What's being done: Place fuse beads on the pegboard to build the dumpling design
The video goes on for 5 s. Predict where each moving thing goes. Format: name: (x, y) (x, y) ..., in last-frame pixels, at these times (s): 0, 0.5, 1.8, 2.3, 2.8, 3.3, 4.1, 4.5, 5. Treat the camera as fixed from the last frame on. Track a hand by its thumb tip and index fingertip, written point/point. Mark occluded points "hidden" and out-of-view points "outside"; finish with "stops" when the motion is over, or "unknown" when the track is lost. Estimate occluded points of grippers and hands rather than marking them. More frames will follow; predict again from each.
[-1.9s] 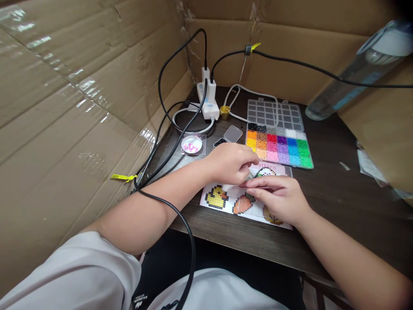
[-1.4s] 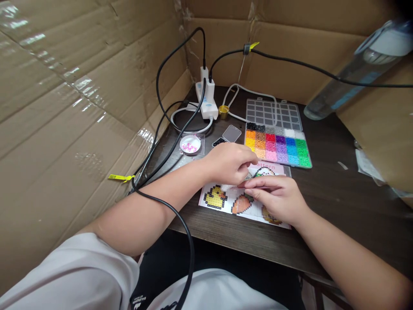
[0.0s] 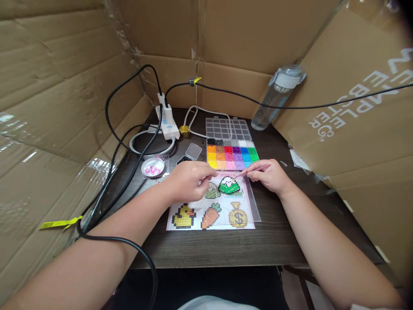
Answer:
pink tweezers: (253, 171) (252, 171) (258, 165) (246, 162) (247, 169) stops
small clear box of white beads: hidden hidden hidden hidden hidden hidden hidden (208, 204) (198, 203)
left hand: (205, 180)/(216, 179) (205, 180)/(216, 179) (214, 183)/(217, 177) (220, 184)/(219, 176) (222, 185)/(219, 177) (223, 183)/(219, 178) (219, 196)/(207, 179) (208, 214)/(202, 181) (204, 207)/(183, 183)
right hand: (245, 175)/(243, 173) (243, 175)/(241, 174) (254, 165)/(251, 161) (245, 164)/(245, 164) (237, 175)/(236, 176) (238, 174)/(237, 175) stops

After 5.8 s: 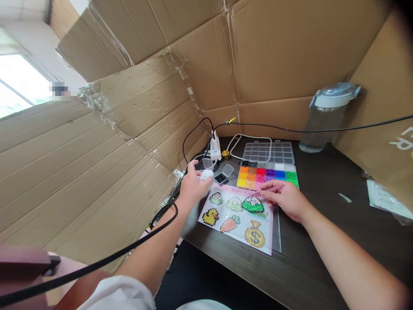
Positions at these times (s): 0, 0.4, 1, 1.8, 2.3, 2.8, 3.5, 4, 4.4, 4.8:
pink tweezers: (267, 190) (268, 188) (268, 188) (268, 189) (272, 187) (275, 187) (290, 192) (291, 202) (270, 187) (291, 193)
small clear box of white beads: (207, 174) (218, 158) (221, 160) (225, 165) stops
left hand: (209, 178)/(198, 163) (219, 162)/(210, 147) (222, 165)/(216, 148) (226, 170)/(222, 153) (223, 169)/(222, 155) (209, 197)/(212, 189) (200, 277)/(200, 249) (211, 246)/(208, 221) (222, 241)/(217, 207) (222, 239)/(218, 207)
right hand: (257, 192)/(260, 190) (256, 192)/(260, 190) (257, 191)/(260, 190) (258, 192)/(261, 189) (260, 190)/(263, 187) (265, 186)/(265, 177) (282, 180)/(276, 180) (288, 191)/(293, 201) (272, 192)/(259, 182) (297, 196)/(300, 214)

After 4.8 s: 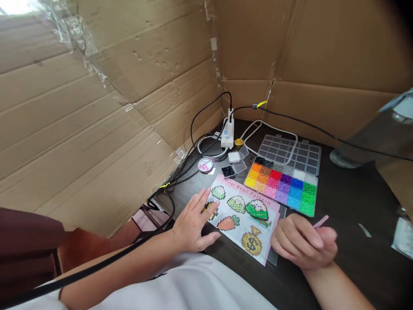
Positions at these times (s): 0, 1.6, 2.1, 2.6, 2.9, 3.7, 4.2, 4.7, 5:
pink tweezers: (318, 225) (313, 234) (304, 234) (321, 243) (313, 238) (283, 215) (281, 215) (293, 212) (291, 213)
left hand: (217, 234)/(219, 203) (217, 234)/(221, 209) (221, 234)/(223, 209) (220, 230)/(223, 209) (219, 228)/(223, 208) (217, 224)/(222, 207) (217, 224)/(222, 207) (219, 226)/(223, 207) (219, 227)/(223, 207)
right hand: (327, 233)/(321, 252) (299, 209)/(317, 239) (290, 212)/(300, 237) (323, 220)/(292, 204) (311, 215)/(286, 199) (277, 207)/(271, 208) (274, 203)/(277, 220) (286, 201)/(290, 216) (284, 204)/(286, 214)

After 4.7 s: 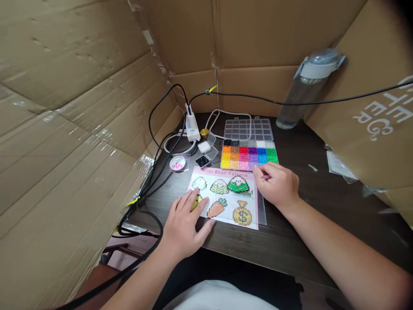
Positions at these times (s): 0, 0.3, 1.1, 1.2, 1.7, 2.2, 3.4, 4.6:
pink tweezers: (265, 176) (264, 178) (257, 236) (264, 238) (278, 241) (284, 241) (325, 240) (343, 229)
clear pegboard with bead dumpling: (243, 199) (243, 199) (243, 200) (247, 200) (261, 203) (263, 203) (270, 201) (270, 201)
printed bead pattern sheet: (220, 196) (220, 196) (216, 196) (215, 196) (210, 195) stops
left hand: (209, 220)/(207, 200) (209, 220)/(207, 200) (208, 219)/(207, 200) (207, 219)/(206, 199) (203, 220)/(200, 200) (202, 220)/(198, 199) (196, 218)/(192, 197) (239, 246)/(242, 221)
right hand: (257, 168)/(264, 180) (256, 173)/(261, 181) (250, 224)/(252, 204) (255, 225)/(257, 206) (267, 227)/(269, 210) (271, 227)/(270, 211) (315, 244)/(308, 233) (354, 221)/(331, 213)

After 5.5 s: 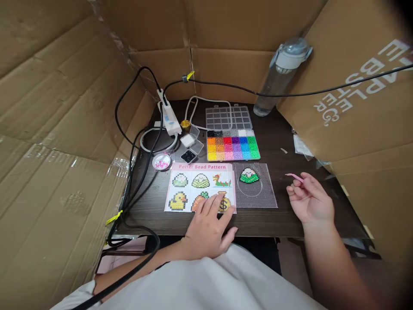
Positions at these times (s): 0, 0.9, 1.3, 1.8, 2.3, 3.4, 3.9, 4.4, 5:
pink tweezers: (297, 178) (310, 212) (303, 201) (299, 204) (293, 220) (315, 200) (318, 192) (326, 173) (311, 123)
left hand: (234, 228)/(234, 208) (234, 228)/(234, 208) (234, 229)/(234, 208) (233, 229)/(234, 209) (232, 228)/(234, 208) (196, 223)/(171, 230) (190, 218)/(172, 227) (183, 203)/(178, 233) (155, 208)/(150, 253)
right hand: (304, 179)/(301, 175) (317, 219)/(302, 222) (303, 205)/(293, 207) (296, 208)/(288, 208) (293, 224)/(289, 227) (312, 201)/(306, 196) (314, 193)/(317, 187) (318, 171)/(311, 167) (297, 119)/(296, 115)

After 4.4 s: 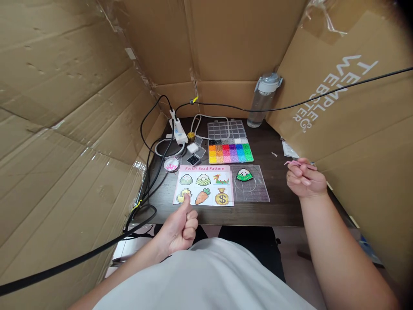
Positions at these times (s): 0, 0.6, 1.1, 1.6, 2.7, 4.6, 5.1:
pink tweezers: (302, 165) (287, 128) (285, 124) (287, 121) (288, 146) hidden (272, 143)
left hand: (189, 192)/(184, 215) (169, 190)/(165, 220) (203, 203)/(190, 212) (253, 193)/(233, 201) (216, 176)/(205, 184) (185, 155)/(180, 169) (187, 149)/(188, 167)
right hand: (296, 165)/(291, 162) (276, 126)/(276, 124) (279, 130)/(277, 126) (278, 127)/(281, 124) (287, 140)/(284, 133) unknown

